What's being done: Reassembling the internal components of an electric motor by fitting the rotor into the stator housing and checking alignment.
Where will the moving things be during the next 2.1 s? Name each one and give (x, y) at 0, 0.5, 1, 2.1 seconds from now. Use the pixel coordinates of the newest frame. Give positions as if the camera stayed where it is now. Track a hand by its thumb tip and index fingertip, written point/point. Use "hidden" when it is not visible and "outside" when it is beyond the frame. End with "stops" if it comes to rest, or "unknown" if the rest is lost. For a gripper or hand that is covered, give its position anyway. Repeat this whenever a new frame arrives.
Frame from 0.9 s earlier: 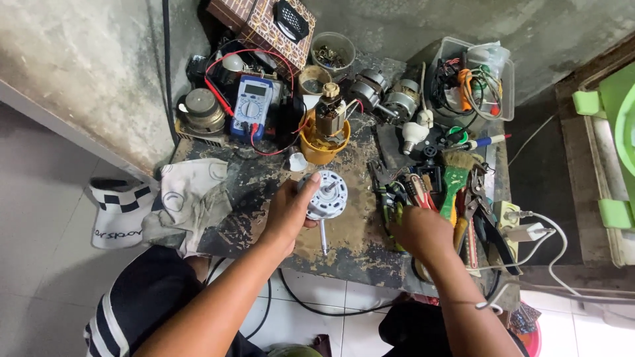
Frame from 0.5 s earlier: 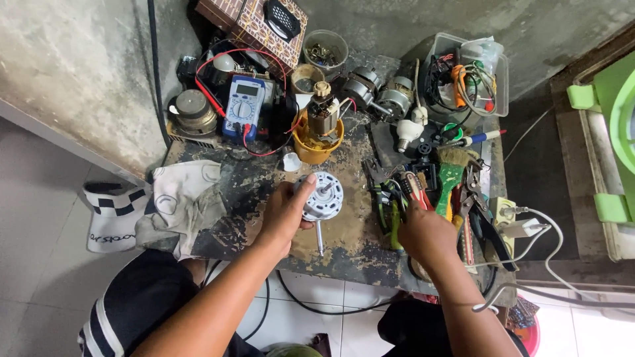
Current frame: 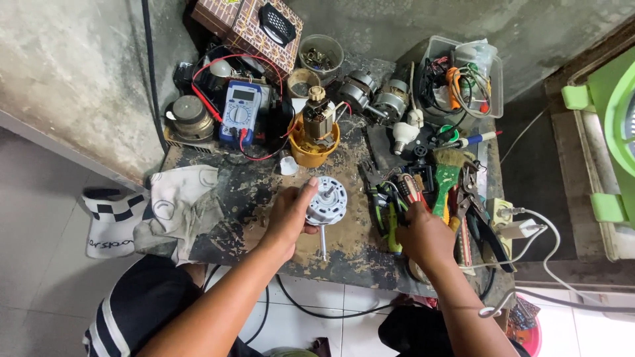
left hand: (320, 175)/(318, 199) (320, 173)/(322, 194) (322, 180)/(322, 190) (315, 177)/(312, 186)
right hand: (399, 232)/(410, 219) (414, 208)/(415, 199) (363, 223)/(364, 200) (350, 226)/(350, 203)

